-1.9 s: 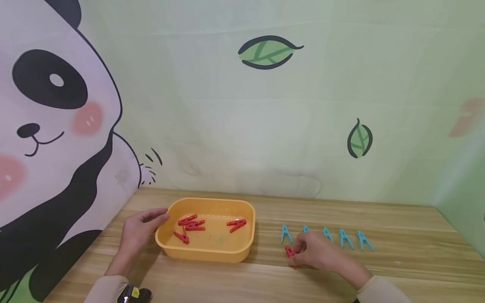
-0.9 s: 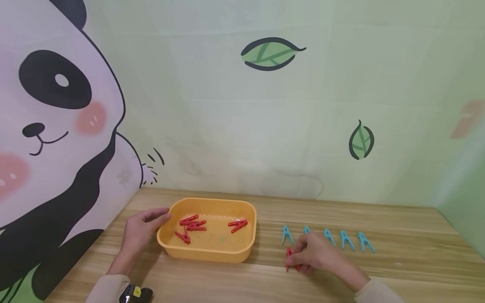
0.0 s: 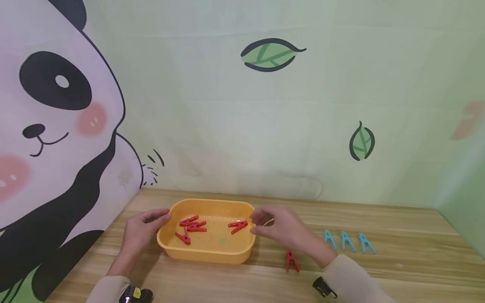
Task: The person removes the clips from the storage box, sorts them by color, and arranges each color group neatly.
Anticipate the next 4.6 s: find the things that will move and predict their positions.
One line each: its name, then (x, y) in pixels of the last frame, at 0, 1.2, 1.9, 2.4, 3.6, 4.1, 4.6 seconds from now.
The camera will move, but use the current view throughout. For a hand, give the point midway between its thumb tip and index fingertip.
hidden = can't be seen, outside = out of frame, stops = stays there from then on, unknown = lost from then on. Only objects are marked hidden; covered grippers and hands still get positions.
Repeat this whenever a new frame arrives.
red clip: (239, 226) (233, 225) (230, 233) (228, 229) (225, 229) (222, 224) (238, 221)
right hand: (247, 220) (227, 220) (222, 221) (223, 222) (225, 225) (222, 220) (236, 219)

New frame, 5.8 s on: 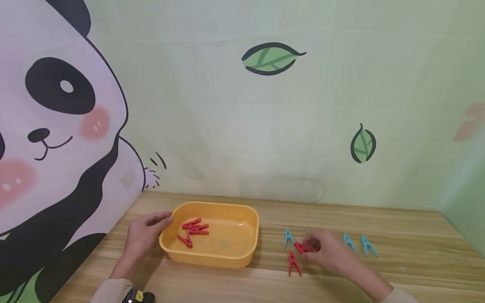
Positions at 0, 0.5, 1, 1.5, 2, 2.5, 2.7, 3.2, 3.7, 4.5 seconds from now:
red clip: (302, 248) (316, 259) (316, 262) stops
right hand: (294, 245) (307, 252) (308, 253) (307, 254) (305, 239) (279, 218) (267, 213) (240, 211) (219, 210) (200, 218)

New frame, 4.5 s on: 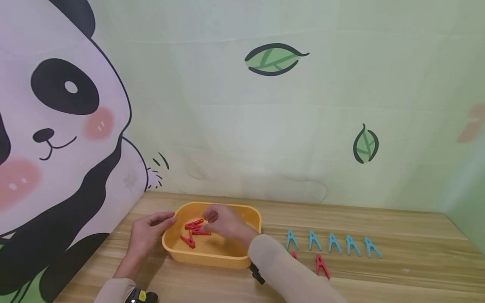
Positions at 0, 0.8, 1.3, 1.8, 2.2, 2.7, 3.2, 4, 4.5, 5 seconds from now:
red clip: (200, 231) (201, 230) (200, 236) (202, 227) (216, 221) (251, 226) (299, 232) (339, 260) (341, 264) (341, 265)
right hand: (203, 218) (203, 226) (204, 231) (204, 226) (216, 220) (248, 223) (292, 231) (331, 253) stops

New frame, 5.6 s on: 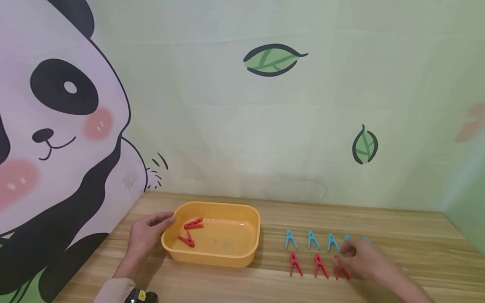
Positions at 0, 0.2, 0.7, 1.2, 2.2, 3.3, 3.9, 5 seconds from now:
red clip: (188, 240) (188, 240) (188, 240) (188, 240) (188, 240) (187, 240) (187, 241) (244, 211)
right hand: (325, 249) (319, 237) (278, 216) (238, 211) (197, 226) (191, 235) (194, 237) (246, 210)

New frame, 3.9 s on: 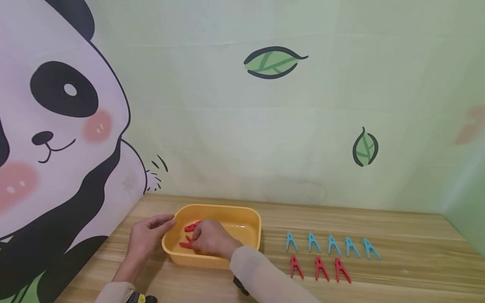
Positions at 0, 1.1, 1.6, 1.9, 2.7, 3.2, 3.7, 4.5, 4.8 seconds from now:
red clip: (187, 243) (244, 213) (301, 222) (326, 235) (364, 269) (363, 273) stops
right hand: (194, 240) (246, 212) (298, 221) (321, 233) (357, 260) (355, 262) (354, 262) (351, 256) (349, 258)

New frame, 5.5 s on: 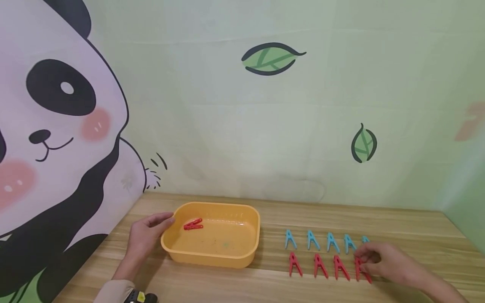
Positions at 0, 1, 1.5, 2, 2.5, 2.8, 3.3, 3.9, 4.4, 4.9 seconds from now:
red clip: (193, 225) (193, 225) (193, 225) (193, 225) (193, 225) (193, 225) (193, 225) (193, 225) (193, 229) (190, 214)
right hand: (345, 253) (263, 209) (228, 206) (202, 203) (195, 203) (191, 201) (190, 201) (192, 214) (194, 224) (192, 210)

